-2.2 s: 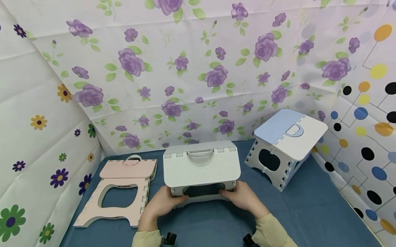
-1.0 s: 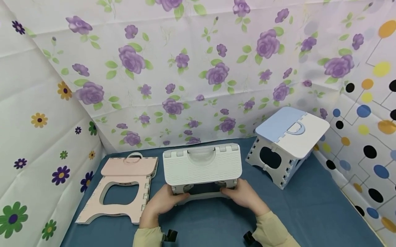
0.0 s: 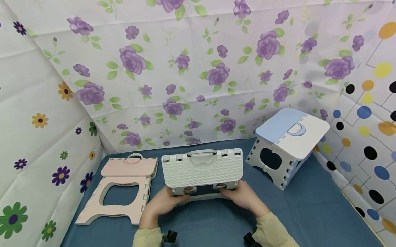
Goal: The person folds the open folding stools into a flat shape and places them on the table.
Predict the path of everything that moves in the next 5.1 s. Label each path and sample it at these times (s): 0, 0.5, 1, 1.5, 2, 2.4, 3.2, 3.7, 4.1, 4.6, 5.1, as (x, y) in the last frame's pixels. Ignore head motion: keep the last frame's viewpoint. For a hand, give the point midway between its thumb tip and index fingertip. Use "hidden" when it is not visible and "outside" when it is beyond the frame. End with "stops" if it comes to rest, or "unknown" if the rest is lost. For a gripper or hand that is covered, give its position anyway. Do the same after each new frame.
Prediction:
left hand: (187, 185) (188, 187) (188, 187) (188, 188) (183, 192) (176, 185) (181, 187) (181, 186) (179, 186) (172, 179) (170, 179)
right hand: (218, 183) (218, 184) (218, 184) (218, 184) (220, 184) (230, 178) (225, 184) (224, 183) (224, 181) (219, 186) (217, 192)

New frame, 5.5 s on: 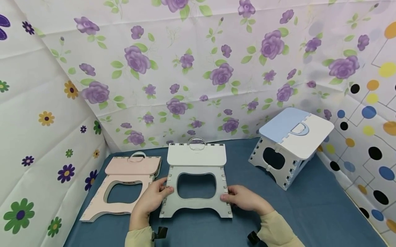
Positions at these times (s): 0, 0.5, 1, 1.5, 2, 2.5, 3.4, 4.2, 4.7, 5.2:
gray and white folding stool: (197, 178) (194, 181) (193, 184) stops
left hand: (170, 180) (170, 182) (170, 186) (168, 188) (158, 182) (156, 177) (161, 173) (194, 171) (208, 169) (213, 170)
right hand: (217, 194) (217, 198) (215, 197) (215, 196) (214, 194) (213, 192) (233, 189) unknown

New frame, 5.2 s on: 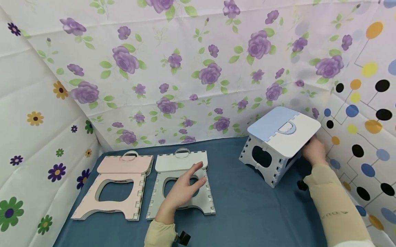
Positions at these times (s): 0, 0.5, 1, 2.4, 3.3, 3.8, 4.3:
blue and white folding stool: (279, 144) (279, 145) (274, 150) (265, 164) stops
left hand: (202, 169) (202, 170) (212, 170) (236, 177) (236, 181) stops

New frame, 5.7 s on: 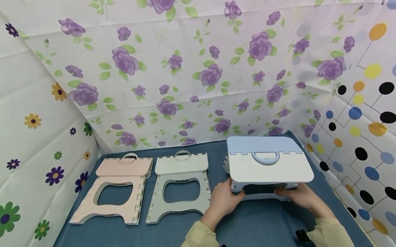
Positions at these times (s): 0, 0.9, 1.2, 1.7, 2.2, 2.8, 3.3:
left hand: (237, 185) (238, 186) (238, 186) (238, 185) (240, 184) (229, 178) (231, 174)
right hand: (273, 179) (273, 179) (272, 178) (268, 186) (269, 182) (275, 181) (274, 178)

